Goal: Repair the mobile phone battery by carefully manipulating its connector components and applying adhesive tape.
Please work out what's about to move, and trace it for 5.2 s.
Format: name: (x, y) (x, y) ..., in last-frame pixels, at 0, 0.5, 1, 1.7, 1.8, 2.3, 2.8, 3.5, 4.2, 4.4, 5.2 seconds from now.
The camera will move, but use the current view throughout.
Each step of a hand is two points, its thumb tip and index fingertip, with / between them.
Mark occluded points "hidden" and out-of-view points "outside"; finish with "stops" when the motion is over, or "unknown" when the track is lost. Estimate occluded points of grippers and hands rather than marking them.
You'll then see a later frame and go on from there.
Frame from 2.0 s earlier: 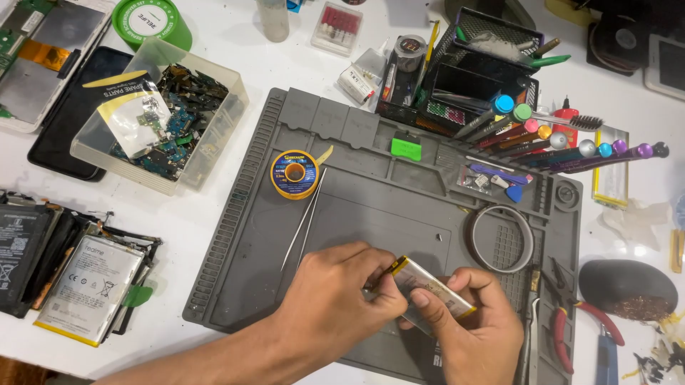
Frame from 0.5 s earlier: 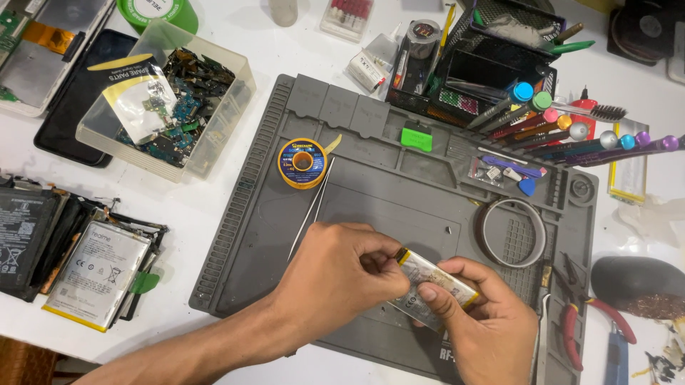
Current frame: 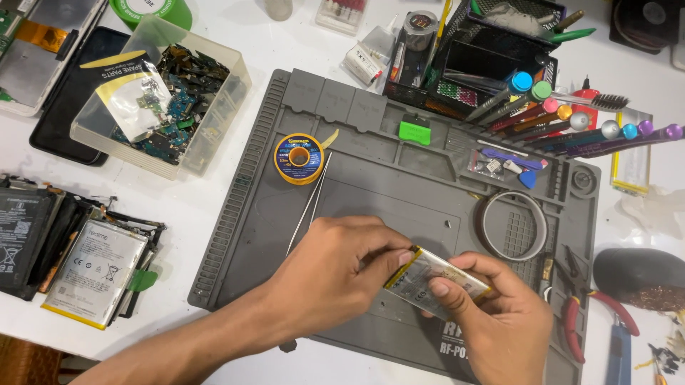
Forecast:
silver Oppo phone battery with yellow edges: (435, 284) (439, 282) (437, 285) (437, 287) (436, 285) (442, 287) (436, 287) (447, 288) (463, 277) (467, 269) (412, 295)
left hand: (403, 253)/(412, 260) (416, 279)/(407, 261) (410, 267)/(412, 261) (397, 263)/(412, 234) (392, 255)/(406, 238) (404, 264)/(389, 272) (391, 244)/(390, 252) (399, 275)/(401, 270) (403, 282)/(412, 287) (411, 288)/(418, 284) (411, 248)/(419, 226)
right hand: (433, 280)/(448, 264) (444, 278)/(453, 263) (450, 280)/(453, 264) (433, 280)/(444, 268) (430, 282)/(444, 268) (434, 287)/(447, 274) (437, 285)/(447, 267) (458, 284)/(461, 266) (476, 274)/(482, 257) (481, 264)/(488, 251) (409, 283)/(412, 265)

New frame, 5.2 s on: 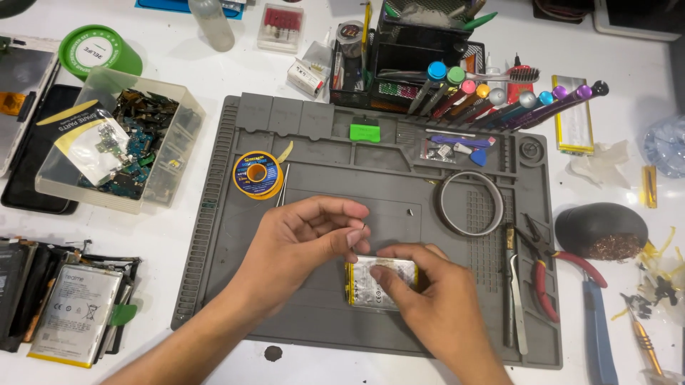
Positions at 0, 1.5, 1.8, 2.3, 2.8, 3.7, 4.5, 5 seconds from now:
silver Oppo phone battery with yellow edges: (381, 283) (408, 284) (413, 288) (390, 271) (391, 278) (381, 280) (390, 266) (375, 242)
left hand: (359, 236)/(367, 216) (389, 316)/(408, 254) (399, 326)/(407, 217) (374, 256)/(378, 261) (368, 270)/(375, 266) (376, 265)/(383, 268) (381, 280)/(396, 239) (371, 258)/(386, 221)
right hand: (376, 272)/(378, 255) outside (415, 269)/(408, 260) (412, 261)/(410, 259) (410, 268)/(403, 263) (406, 270)/(399, 248) (421, 242)/(416, 241) (420, 233)/(418, 234)

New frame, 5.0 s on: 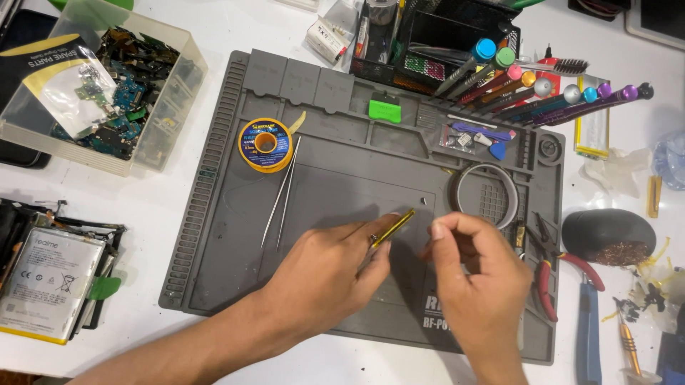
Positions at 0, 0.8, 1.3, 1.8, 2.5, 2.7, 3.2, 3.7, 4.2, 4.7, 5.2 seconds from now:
silver Oppo phone battery with yellow edges: (390, 232) (402, 261) (404, 276) (411, 275) (406, 311) (402, 296) (400, 288) (398, 292) (398, 288) (410, 292) (437, 263)
left hand: (384, 249)/(404, 212) (401, 274)/(430, 251) (413, 288)/(427, 276) (409, 287)/(439, 262) (403, 327)/(375, 323) (393, 314)/(368, 313) (390, 307)/(370, 304) (388, 309)/(383, 305) (394, 309)/(383, 309) (402, 308)/(412, 299) (402, 246)/(405, 230)
right hand: (439, 228)/(437, 228) (444, 244)/(438, 240) (461, 264)/(447, 263) (457, 272)/(452, 264) (430, 286)/(444, 307) (489, 279)/(482, 269) (453, 276)/(455, 283) (463, 269)/(461, 282) (423, 279)/(422, 278) (414, 288)/(437, 259) (447, 271)/(458, 259)

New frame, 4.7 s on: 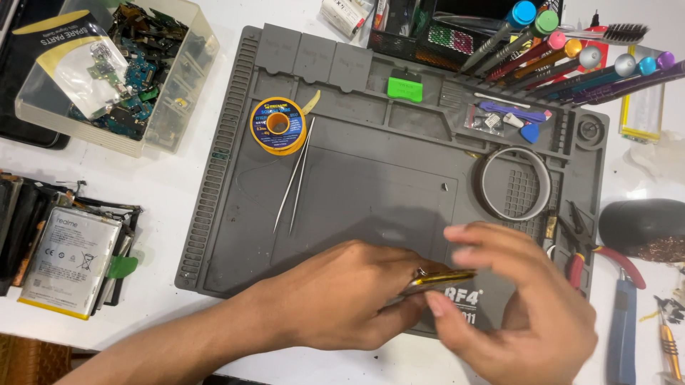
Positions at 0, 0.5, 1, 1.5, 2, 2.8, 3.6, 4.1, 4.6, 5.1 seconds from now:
silver Oppo phone battery with yellow edges: (428, 284) (458, 254) (445, 251) (460, 264) (466, 269) (462, 263) (437, 281) (468, 273) (473, 282) (471, 282)
left hand: (419, 301)/(430, 291) (421, 237)/(424, 219) (397, 230)/(398, 231) (417, 254)/(416, 252) (416, 262)/(418, 267) (406, 241)/(415, 239) (392, 223)/(382, 253) (377, 199)/(377, 216) (416, 249)/(408, 252) (409, 244)/(403, 258)
right hand: (433, 280)/(459, 251) (469, 263)/(481, 251) (457, 255)/(466, 242) (486, 260)/(485, 245) (491, 267)/(486, 250) (470, 286)/(483, 270) (424, 295)/(437, 290) (485, 252)/(494, 258) (491, 269)/(500, 271) (490, 271)/(502, 275)

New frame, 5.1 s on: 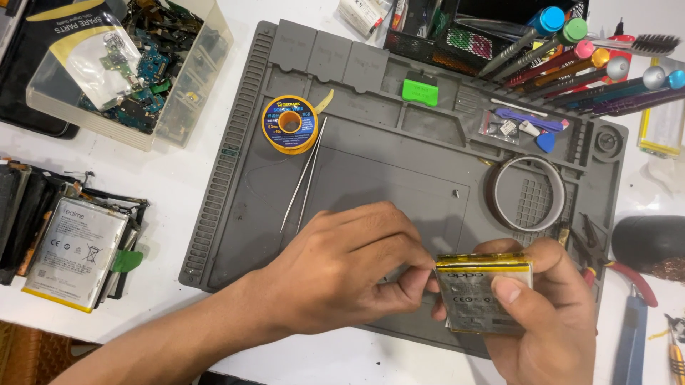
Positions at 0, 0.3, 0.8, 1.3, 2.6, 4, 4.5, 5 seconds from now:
silver Oppo phone battery with yellow edges: (484, 292) (475, 296) (485, 292) (485, 290) (477, 281) (475, 280) (470, 288) (450, 274)
left hand: (421, 250)/(416, 264) (423, 246)/(411, 252) (420, 267)/(430, 264) (425, 270)/(431, 267) (428, 253)/(429, 253) (423, 260)/(426, 259) (414, 281)/(424, 275) (409, 262)/(388, 261)
right hand: (502, 281)/(514, 286) (496, 285)/(510, 281) (504, 287)/(519, 285) (508, 276)/(509, 270) (491, 283)/(510, 270) (490, 280)/(496, 275) (480, 289)/(492, 277) (453, 268)/(456, 257)

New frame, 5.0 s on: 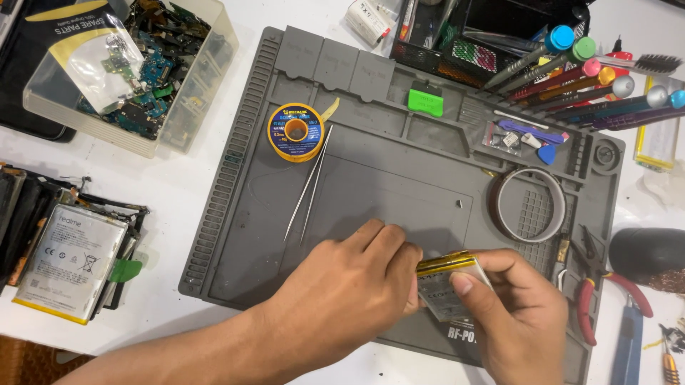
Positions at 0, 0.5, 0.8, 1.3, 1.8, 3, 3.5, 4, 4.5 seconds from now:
silver Oppo phone battery with yellow edges: (454, 286) (465, 288) (472, 291) (462, 266) (455, 378) (437, 276) (436, 278) (436, 277) (432, 303)
long silver tweezers: (309, 183) (309, 183) (309, 183) (309, 183) (309, 183) (496, 285) (507, 308) (506, 306) (501, 298)
left hand: (414, 273)/(393, 273) (411, 268)/(431, 255) (423, 281)/(439, 271) (461, 313)/(471, 246) (468, 367)/(440, 365) (445, 279)/(472, 249) (452, 288)/(480, 262) (451, 292)/(483, 262) (446, 302)/(487, 281)
right hand: (456, 279)/(459, 267) (481, 268)/(472, 268) (488, 269)/(480, 268) (476, 254)/(469, 238) (451, 219)/(445, 209) (513, 297)/(511, 271) (527, 298)/(506, 276) (519, 307)/(502, 279) (511, 307)/(507, 266)

